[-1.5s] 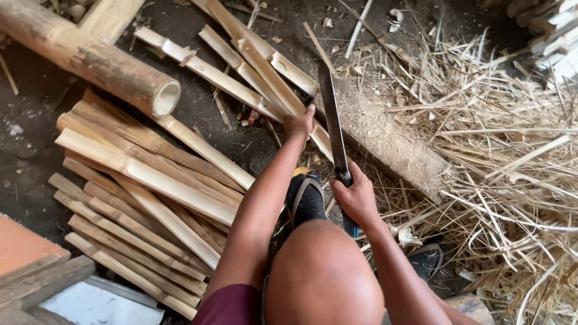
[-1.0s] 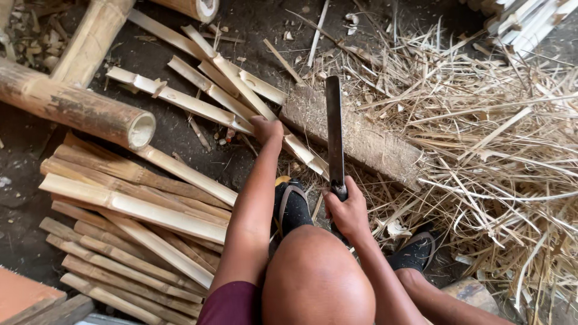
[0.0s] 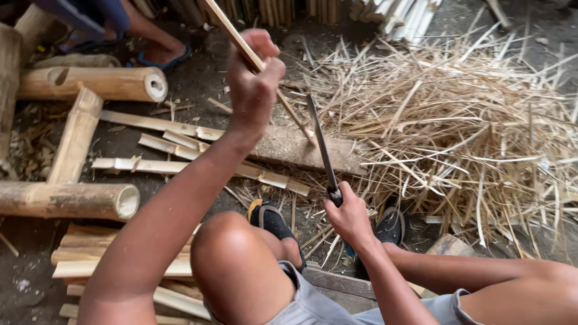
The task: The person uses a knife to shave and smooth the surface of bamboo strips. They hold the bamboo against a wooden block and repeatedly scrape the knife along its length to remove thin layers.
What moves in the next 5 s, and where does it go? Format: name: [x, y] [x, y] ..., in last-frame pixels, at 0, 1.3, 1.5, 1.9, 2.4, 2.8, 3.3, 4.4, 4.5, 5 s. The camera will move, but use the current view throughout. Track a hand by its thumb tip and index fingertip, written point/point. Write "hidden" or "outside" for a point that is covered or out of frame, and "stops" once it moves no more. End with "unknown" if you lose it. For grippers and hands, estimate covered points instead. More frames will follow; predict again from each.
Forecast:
long dark-bladed knife: [324, 158] [323, 166] [319, 169] [304, 160] [280, 152] [291, 147] [289, 152] [294, 173] [306, 143] [304, 147]
split bamboo strip: [266, 79] [287, 165] [287, 168] [280, 171] [262, 156] [252, 140] [252, 130] [268, 161] [270, 144] [255, 143]
left hand: [279, 69]/[273, 51] [256, 166]/[239, 148] [242, 163]/[223, 145] [229, 168]/[217, 153] [181, 147]/[178, 137] [144, 117]/[191, 108] [123, 92]/[183, 103] [185, 134]/[205, 151] [182, 138]/[200, 152] [149, 106]/[177, 129]
right hand: [328, 199]/[337, 197] [338, 216]/[347, 208] [339, 227]/[349, 218] [323, 225]/[331, 214] [317, 214]/[325, 205] [317, 200]/[322, 190] [313, 194]/[317, 192] [307, 206]/[317, 197] [312, 203]/[320, 193] [319, 199]/[321, 190]

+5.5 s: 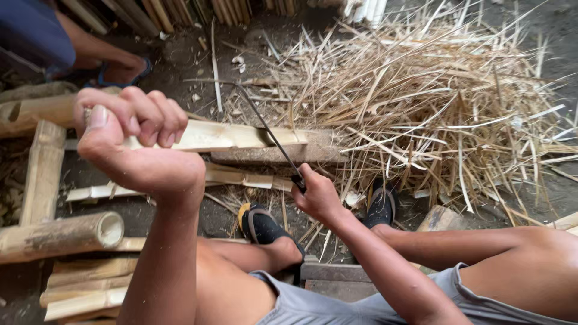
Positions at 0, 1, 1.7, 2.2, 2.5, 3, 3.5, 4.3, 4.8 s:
long dark-bladed knife: [275, 142] [287, 150] [311, 165] [329, 159] [281, 156] [312, 155] [290, 146] [313, 158] [298, 148]
split bamboo strip: [217, 136] [245, 142] [230, 138] [218, 135] [228, 141] [218, 137] [237, 117] [222, 111] [236, 119]
left hand: [97, 112]/[130, 128] [119, 119]/[180, 146] [86, 108]/[156, 136] [63, 104]/[134, 132] [98, 105]/[164, 129] [60, 102]/[130, 124] [212, 95]/[188, 97] [182, 90]/[153, 87] [220, 103]/[190, 104]
right hand: [301, 184]/[304, 177] [307, 212]/[317, 200] [317, 190]/[321, 180] [332, 187]/[337, 177] [305, 197]/[304, 186] [325, 188]/[332, 178] [320, 207]/[321, 197] [328, 190]/[334, 183] [321, 200]/[321, 187]

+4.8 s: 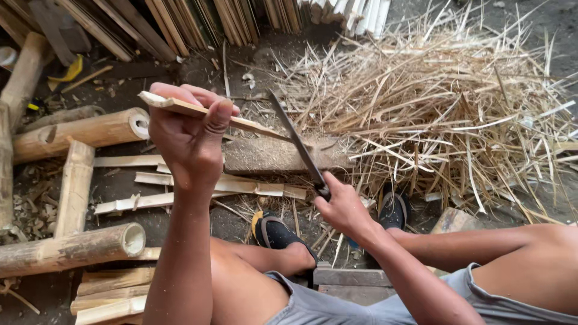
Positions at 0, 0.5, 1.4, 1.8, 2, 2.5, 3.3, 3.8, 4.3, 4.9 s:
long dark-bladed knife: [303, 152] [295, 166] [332, 169] [353, 159] [348, 169] [270, 170] [297, 154] [292, 153] [293, 163] [308, 164]
split bamboo strip: [239, 123] [234, 126] [253, 168] [255, 98] [241, 112] [233, 142] [222, 146] [222, 152] [219, 149] [218, 150]
left hand: [224, 108]/[197, 110] [201, 102]/[183, 110] [253, 120]/[264, 137] [261, 88]/[271, 95] [267, 99]/[279, 105] [134, 126]/[164, 135] [124, 116]/[151, 130] [106, 117]/[132, 127] [99, 122]/[121, 128] [100, 128]/[131, 135]
right hand: [325, 202]/[326, 189] [308, 201]/[312, 196] [344, 200]/[348, 196] [358, 196]/[365, 188] [350, 199]/[356, 190] [297, 213]/[303, 202] [320, 188]/[322, 183] [309, 185]/[313, 171] [305, 195]/[303, 178] [327, 203]/[330, 196]

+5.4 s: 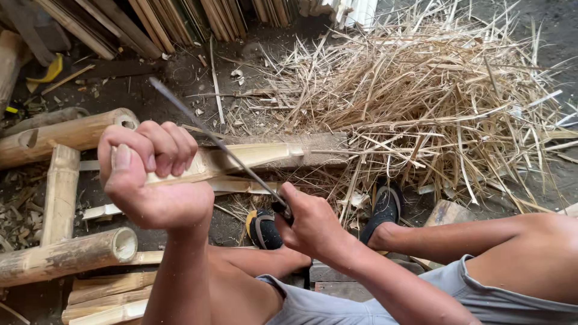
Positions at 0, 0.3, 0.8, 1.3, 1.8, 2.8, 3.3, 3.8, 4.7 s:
long dark-bladed knife: [235, 160] [272, 161] [274, 166] [292, 151] [328, 170] [294, 168] [252, 160] [308, 165] [303, 160]
split bamboo strip: [226, 160] [211, 162] [200, 157] [191, 144] [210, 148] [196, 150] [212, 141] [201, 140] [206, 128]
left hand: [130, 152]/[153, 167] [104, 148]/[125, 163] [76, 141]/[105, 155] [50, 138]/[97, 143] [60, 136]/[145, 140] [69, 117]/[116, 144] [143, 107]/[160, 148] [92, 108]/[115, 137] [166, 99]/[152, 109]
right hand: [285, 209]/[290, 197] [292, 199]/[295, 186] [293, 195]/[296, 186] [316, 189]/[319, 175] [337, 198]/[342, 191] [306, 194]/[310, 182] [299, 215]/[304, 205] [319, 195]/[322, 185] [318, 197]/[317, 181]

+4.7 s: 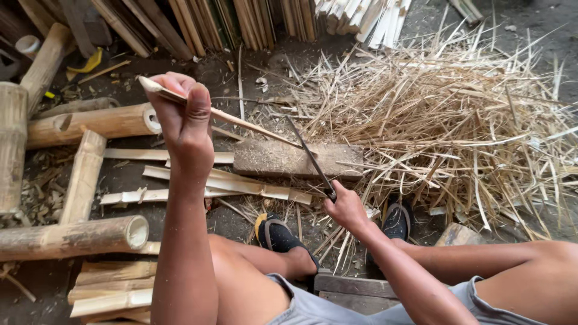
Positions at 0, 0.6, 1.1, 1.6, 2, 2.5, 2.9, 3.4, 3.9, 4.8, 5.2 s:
long dark-bladed knife: [313, 161] [307, 160] [304, 159] [309, 164] [324, 177] [234, 171] [188, 191] [190, 168] [199, 167] [291, 145] [302, 162]
split bamboo strip: [230, 118] [228, 116] [226, 117] [227, 115] [223, 107] [138, 167] [182, 237] [146, 302] stops
split bamboo strip with jagged node: [165, 195] [165, 195] [165, 195] [165, 195] [165, 195] [165, 195] [165, 195] [165, 195] [139, 165] [214, 87] [238, 122]
left hand: [197, 88]/[181, 96] [189, 78]/[179, 84] [174, 77]/[155, 77] [169, 70]/[160, 77] [260, 119]/[254, 120] [123, 164]/[133, 168] [181, 221]/[173, 230] [175, 181]/[174, 183] [162, 168]/[164, 167] [232, 84]/[215, 71] [152, 49]/[170, 66]
right hand: [326, 198]/[325, 182] [328, 200]/[327, 185] [321, 200]/[322, 184] [330, 202]/[332, 191] [331, 202]/[335, 197] [253, 200]/[258, 192] [215, 209]/[218, 196] [204, 190]/[211, 186] [209, 187]/[218, 182] [298, 189]/[305, 183] [327, 211]/[334, 209]

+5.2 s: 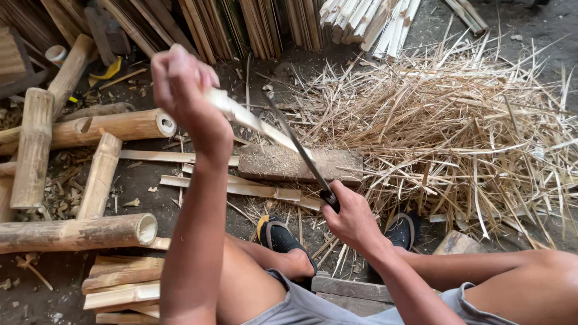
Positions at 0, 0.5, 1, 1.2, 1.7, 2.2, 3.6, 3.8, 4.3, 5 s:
long dark-bladed knife: [307, 161] [294, 148] [296, 158] [285, 161] [302, 157] [311, 161] [332, 175] [336, 172] [300, 170] [300, 151]
split bamboo strip with jagged node: [248, 119] [278, 156] [272, 159] [270, 162] [264, 148] [247, 151] [230, 133] [228, 133] [273, 157] [256, 151]
left hand: [179, 54]/[193, 68] [243, 141]/[247, 150] [237, 146]/[240, 148] [233, 145]/[237, 147] [213, 135]/[216, 139] [190, 126]/[195, 131] [145, 101]/[157, 109] [135, 104]/[160, 112] [215, 146]/[225, 158] [192, 139]/[202, 148]
right hand: [328, 208]/[335, 207] [317, 213]/[325, 206] [310, 209]/[319, 203] [308, 205]/[318, 198] [316, 201]/[324, 194] [324, 188]/[326, 174] [334, 199]/[339, 192] [347, 205]/[353, 199] [306, 199]/[315, 191] [308, 193]/[315, 185]

